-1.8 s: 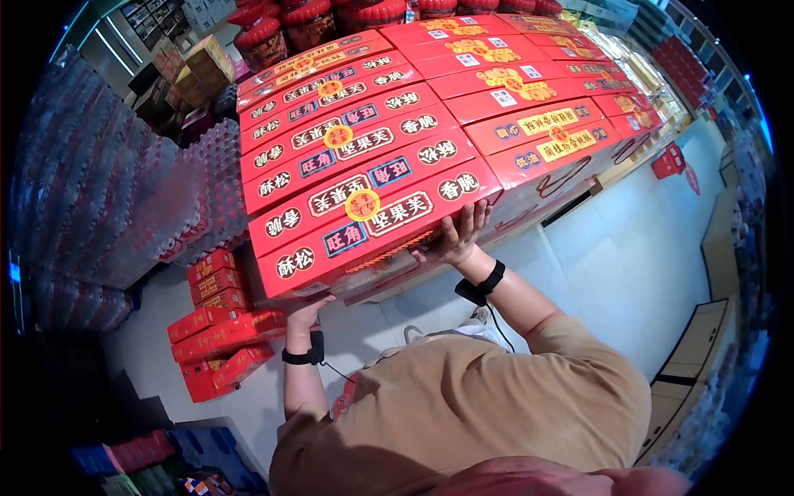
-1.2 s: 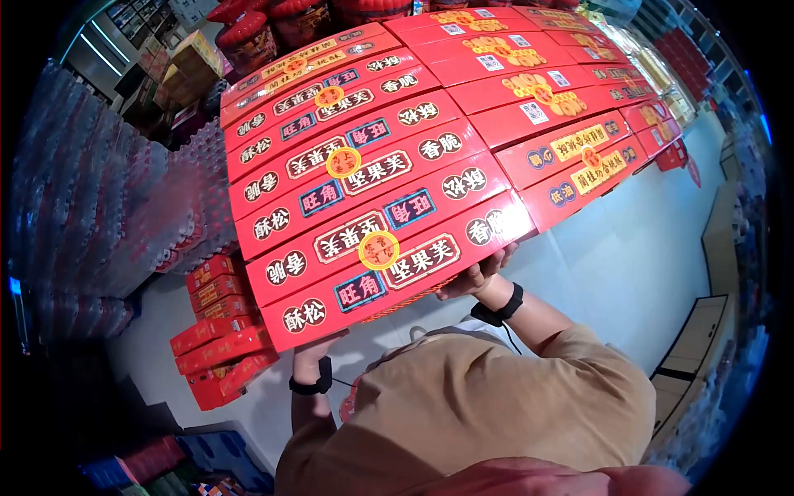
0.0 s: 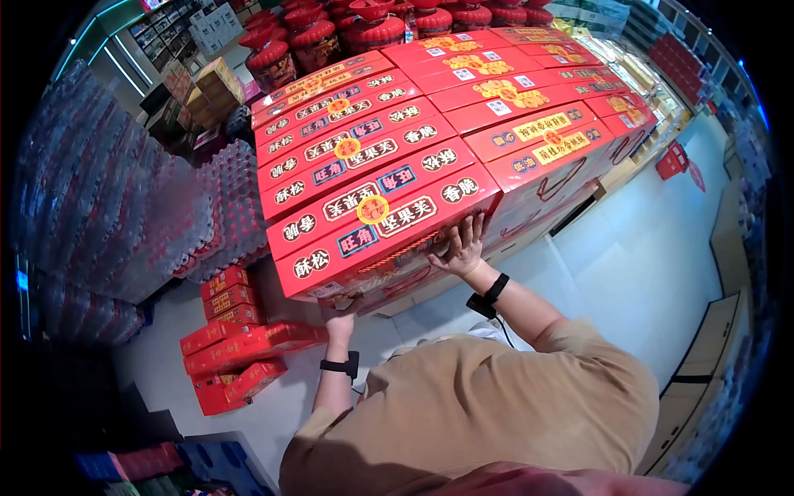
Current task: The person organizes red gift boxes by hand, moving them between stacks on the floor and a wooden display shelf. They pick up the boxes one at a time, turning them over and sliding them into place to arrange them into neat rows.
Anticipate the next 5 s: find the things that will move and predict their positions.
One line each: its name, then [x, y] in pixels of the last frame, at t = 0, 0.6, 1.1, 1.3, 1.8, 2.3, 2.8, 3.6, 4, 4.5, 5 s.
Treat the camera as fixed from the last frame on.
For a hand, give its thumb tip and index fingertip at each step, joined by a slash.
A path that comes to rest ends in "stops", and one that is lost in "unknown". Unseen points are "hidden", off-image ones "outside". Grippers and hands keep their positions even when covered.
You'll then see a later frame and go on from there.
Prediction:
left hand: [361, 300]/[340, 285] [358, 297]/[343, 284] [357, 300]/[339, 285] [357, 300]/[340, 284] [358, 299]/[337, 285] [358, 301]/[338, 286] [362, 299]/[338, 306] [446, 409]/[444, 411] [425, 417]/[430, 424] [411, 468]/[418, 471] [430, 470]/[435, 470]
right hand: [424, 254]/[451, 226] [429, 259]/[452, 230] [426, 254]/[451, 229] [431, 256]/[452, 232] [454, 264]/[459, 239] [474, 274]/[478, 248] [527, 284]/[531, 274] [559, 287]/[559, 285] [512, 301]/[517, 292] [442, 335]/[447, 320] [356, 377]/[356, 366]

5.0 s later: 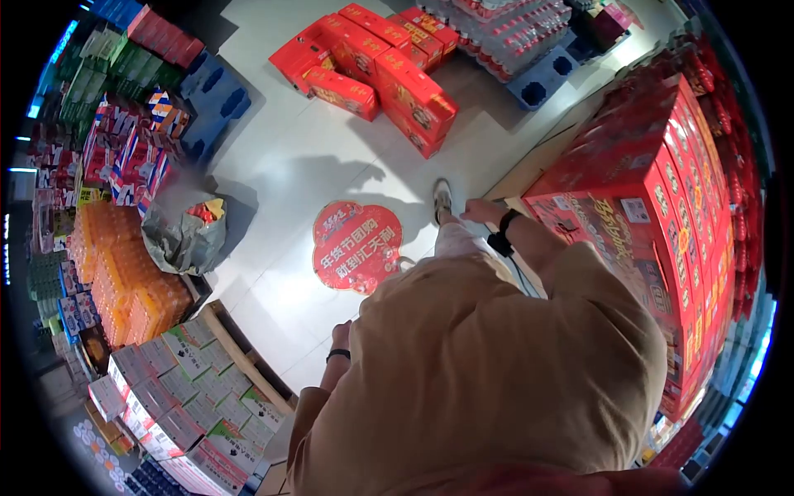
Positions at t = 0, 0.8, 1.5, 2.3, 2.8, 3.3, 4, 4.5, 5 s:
left hand: [351, 321]/[352, 326] [334, 191]/[336, 193] [371, 21]/[371, 25] [412, 57]/[408, 59] [377, 67]/[370, 71] [361, 97]/[351, 106] [359, 78]/[354, 86] [334, 73]/[331, 80] [313, 118]/[316, 121]
right hand: [460, 217]/[467, 212] [474, 109]/[480, 113] [497, 126]/[499, 142] [474, 155]/[474, 171] [491, 161]/[492, 174] [503, 183]/[508, 189] [517, 99]/[525, 107] [524, 74]/[533, 80] [485, 28]/[492, 30]

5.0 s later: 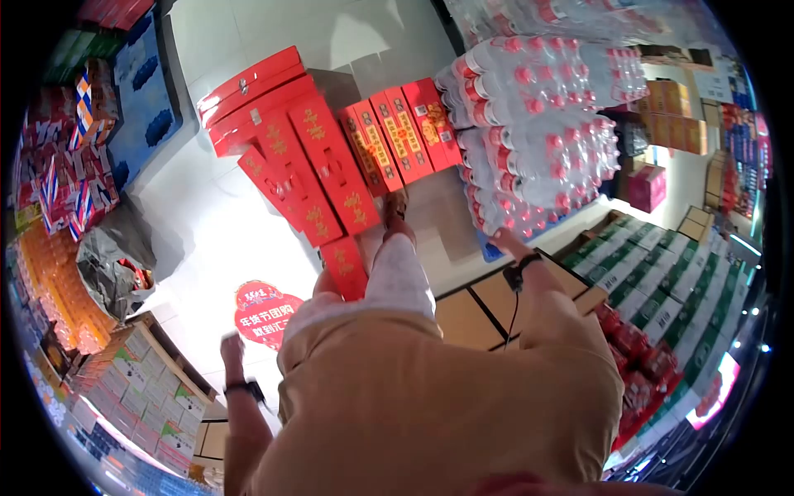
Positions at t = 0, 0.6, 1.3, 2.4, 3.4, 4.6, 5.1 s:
red gift box with God of Wealth cartoon: [432, 124] [426, 118] [428, 123] [478, 164] [272, 344] [249, 346] [262, 349]
left hand: [237, 331]/[241, 338] [284, 366]/[285, 370] [276, 348]/[276, 350] [312, 281]/[291, 252] [282, 388]/[238, 378] [270, 381]/[231, 378] [282, 392]/[239, 384]
right hand: [486, 241]/[494, 238] [426, 130]/[434, 116] [425, 141]/[445, 131] [485, 223]/[522, 190] [321, 381]/[272, 363] [379, 172]/[403, 138] [411, 169]/[425, 153]

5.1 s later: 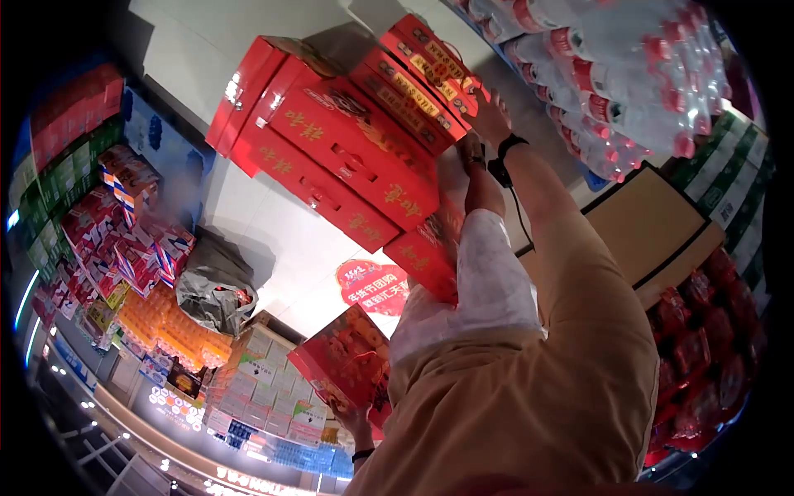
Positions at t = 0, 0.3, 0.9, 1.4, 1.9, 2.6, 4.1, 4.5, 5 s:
red gift box with God of Wealth cartoon: [347, 362] [351, 343] [344, 330] [332, 347] [315, 349] [329, 371] [352, 420] [417, 493] outside
red walnut cookie twin-pack with yellow labels: [439, 68] [436, 66] [434, 55] [512, 202] [529, 343] [471, 397] [463, 469] [478, 487] outside
left hand: [370, 403]/[330, 399] [380, 394]/[334, 388] [372, 385]/[323, 378] [366, 364]/[331, 360] [345, 360]/[320, 359] [342, 372]/[321, 371] [339, 421]/[327, 426] [386, 484]/outside outside
right hand: [464, 117]/[476, 89] [445, 109]/[462, 78] [459, 103]/[470, 64] [536, 232]/[575, 175] [521, 367]/[587, 363] [477, 411]/[519, 413] [449, 464]/[458, 467] [461, 479]/[464, 486] outside

